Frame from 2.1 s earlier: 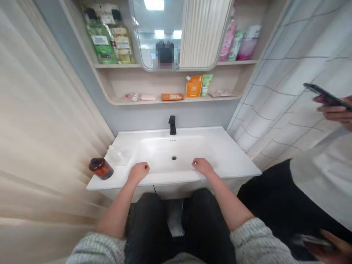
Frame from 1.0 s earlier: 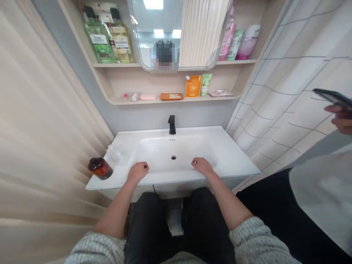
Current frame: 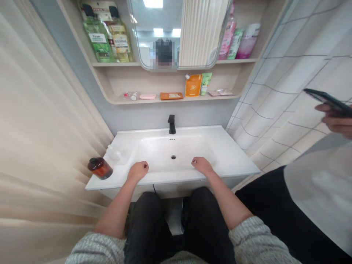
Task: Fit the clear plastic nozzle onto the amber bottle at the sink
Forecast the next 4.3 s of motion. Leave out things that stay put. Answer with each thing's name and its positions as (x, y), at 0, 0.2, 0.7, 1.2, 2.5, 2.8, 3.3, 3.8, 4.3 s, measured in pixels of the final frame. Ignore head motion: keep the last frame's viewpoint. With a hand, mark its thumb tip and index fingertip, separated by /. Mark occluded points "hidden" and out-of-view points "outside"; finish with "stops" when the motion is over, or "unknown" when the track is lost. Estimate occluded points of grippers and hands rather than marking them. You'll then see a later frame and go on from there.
amber bottle: (101, 168) (101, 168) (101, 168) (101, 168) (101, 168) (101, 168) (104, 169) (107, 171) (153, 160)
small black bottle cap: (93, 161) (93, 161) (93, 161) (93, 161) (93, 161) (93, 161) (97, 163) (101, 166) (150, 153)
left hand: (146, 166)/(147, 169) (146, 166)/(147, 168) (146, 166)/(147, 169) (146, 166)/(148, 169) (130, 164)/(129, 164) (98, 166)/(81, 164) unknown
right hand: (194, 162)/(192, 163) (194, 162)/(192, 163) (194, 163)/(192, 163) (194, 162)/(192, 163) (201, 160)/(199, 161) (203, 161)/(202, 162) (203, 162)/(202, 163) (203, 162)/(202, 163) (188, 164)/(186, 156)

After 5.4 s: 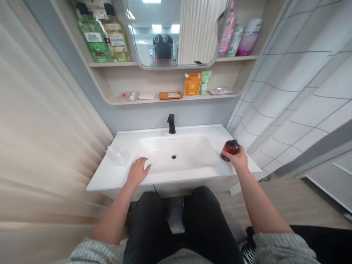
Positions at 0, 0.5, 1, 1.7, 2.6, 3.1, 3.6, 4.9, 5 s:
small black bottle cap: (235, 142) (242, 145) stops
clear plastic bottle: (120, 158) (120, 158) (119, 157) (173, 161) stops
clear plastic pump nozzle: (113, 153) (113, 153) (111, 152) (170, 156) stops
left hand: (149, 165)/(149, 160) (146, 163)/(145, 159) (128, 158)/(109, 154) (173, 164)/(169, 154) (172, 159)/(170, 156) (172, 161)/(167, 152) stops
right hand: (222, 151)/(232, 146) (229, 153)/(241, 149) (235, 157)/(253, 152) (171, 169)/(172, 152) (171, 169)/(171, 156) stops

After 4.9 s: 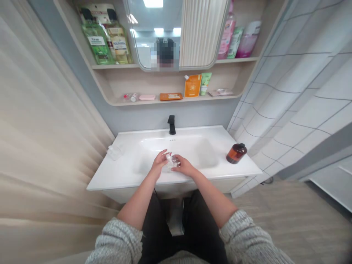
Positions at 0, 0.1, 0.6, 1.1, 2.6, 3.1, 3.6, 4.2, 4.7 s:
clear plastic pump nozzle: (168, 156) (168, 156) (168, 157) (164, 155) (152, 153) (129, 152) (128, 150) (126, 152) (125, 152)
left hand: (170, 161)/(168, 151) (170, 160)/(168, 152) (171, 160)/(167, 152) (166, 157)/(164, 151) (156, 154)/(152, 152) (132, 153)/(129, 153) (130, 152)/(128, 152) (128, 154)/(125, 153) (127, 155)/(125, 154)

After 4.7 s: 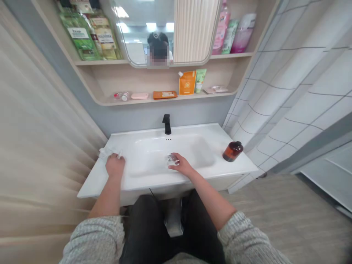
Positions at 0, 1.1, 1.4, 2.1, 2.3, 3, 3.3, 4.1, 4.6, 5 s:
amber bottle: (233, 151) (233, 151) (233, 151) (233, 155) (232, 157) (211, 157) (189, 160) (172, 160) stops
small black bottle cap: (239, 144) (239, 144) (239, 144) (236, 150) (235, 154) (213, 149) (189, 154) (169, 154) stops
clear plastic bottle: (173, 161) (174, 169) (169, 168) (205, 148) (213, 146) (219, 147) stops
left hand: (121, 157)/(118, 156) (174, 175)/(170, 162) (174, 173)/(169, 161) (207, 154)/(203, 142) (215, 151)/(211, 139) (213, 152)/(216, 147) (189, 156)/(189, 155) (172, 154)/(167, 155) (174, 152)/(168, 155) (173, 154)/(171, 153)
right hand: (168, 167)/(170, 155) (174, 177)/(175, 161) (213, 160)/(219, 159) (225, 159)/(232, 152) (225, 163)/(231, 153) (206, 165)/(208, 151) (185, 170)/(187, 158) (168, 168)/(170, 158) stops

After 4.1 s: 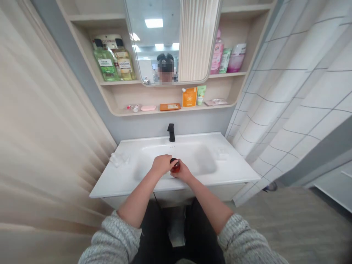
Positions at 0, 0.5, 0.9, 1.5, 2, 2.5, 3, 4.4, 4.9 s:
small black bottle cap: (173, 160) (173, 160) (175, 159) (175, 159) (175, 159) (155, 152) (123, 171) stops
left hand: (176, 160)/(171, 161) (177, 158)/(172, 161) (177, 160)/(174, 159) (178, 158)/(173, 158) (176, 160)/(173, 158) (161, 152)/(159, 154) (126, 172)/(122, 171) (174, 171)/(170, 159) (176, 172)/(172, 161)

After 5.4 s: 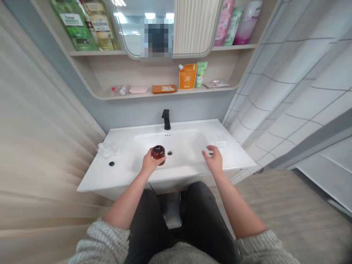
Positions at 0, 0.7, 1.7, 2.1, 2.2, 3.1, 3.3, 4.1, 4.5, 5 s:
clear plastic bottle: (218, 142) (205, 142) (174, 154) stops
left hand: (165, 158)/(158, 150) (160, 155)/(150, 148) (161, 156)/(156, 145) (161, 157)/(157, 146) (161, 158)/(158, 146) (160, 159)/(159, 147) stops
right hand: (203, 151)/(206, 147) (198, 145)/(206, 138) (172, 161)/(172, 149) stops

